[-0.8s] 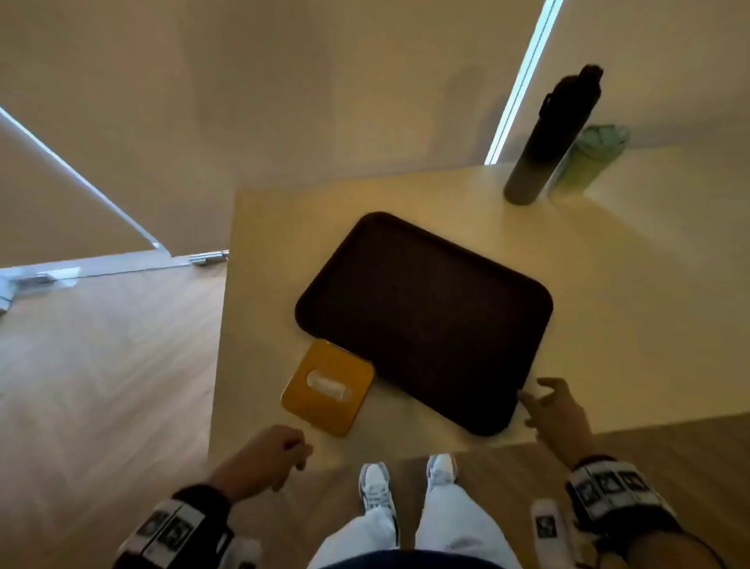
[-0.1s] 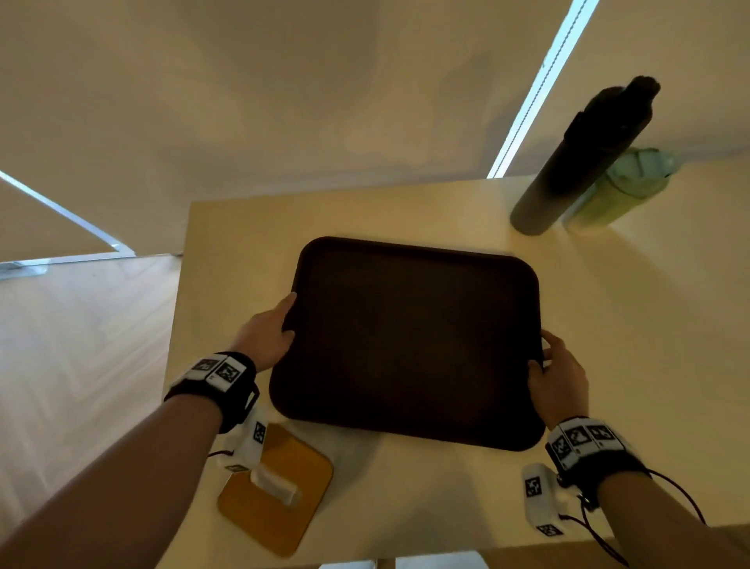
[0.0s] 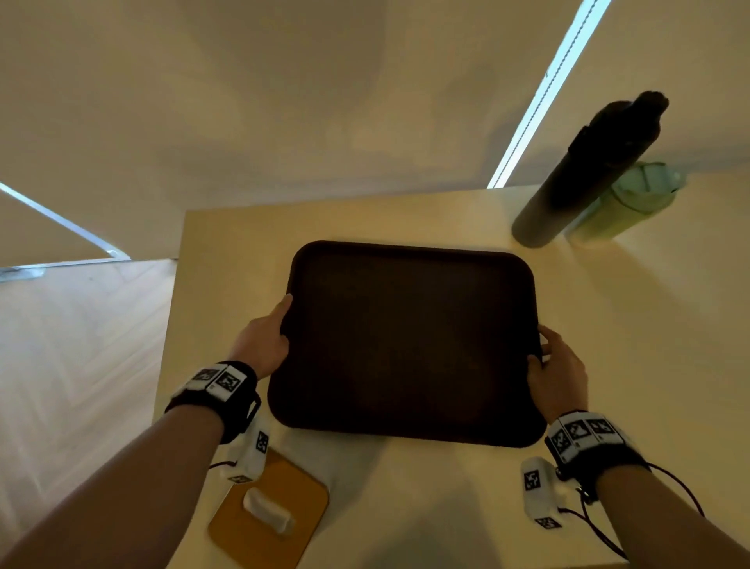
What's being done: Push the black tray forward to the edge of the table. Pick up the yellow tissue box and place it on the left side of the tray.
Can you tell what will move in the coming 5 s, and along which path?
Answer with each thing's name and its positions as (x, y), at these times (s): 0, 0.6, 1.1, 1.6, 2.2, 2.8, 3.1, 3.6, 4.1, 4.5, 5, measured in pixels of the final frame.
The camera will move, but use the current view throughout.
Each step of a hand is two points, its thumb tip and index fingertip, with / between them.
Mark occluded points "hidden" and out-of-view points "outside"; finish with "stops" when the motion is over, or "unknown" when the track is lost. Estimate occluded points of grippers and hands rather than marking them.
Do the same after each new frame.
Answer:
black tray: (410, 340) (400, 282) (398, 273) (402, 268) stops
yellow tissue box: (268, 512) (268, 512) (268, 512) (268, 512) (277, 507) (203, 341) (195, 265) (191, 225) (204, 221) (200, 220) (192, 214)
left hand: (283, 335)/(289, 291) (281, 293)/(281, 254) (280, 287)/(274, 250) (227, 398)/(238, 399) (221, 497)/(238, 483) (160, 317)/(173, 322) (158, 242)/(172, 250) (153, 209)/(171, 221) (160, 208)/(169, 210) (177, 239)/(175, 241) (155, 223)/(162, 213)
right hand: (533, 358)/(537, 327) (517, 279)/(516, 251) (508, 271)/(514, 242) (410, 377)/(403, 370) (302, 466)/(304, 457) (232, 311)/(243, 315) (225, 243)/(224, 262) (216, 200)/(218, 222) (229, 201)/(239, 210) (230, 200)/(229, 198) (223, 211)/(227, 205)

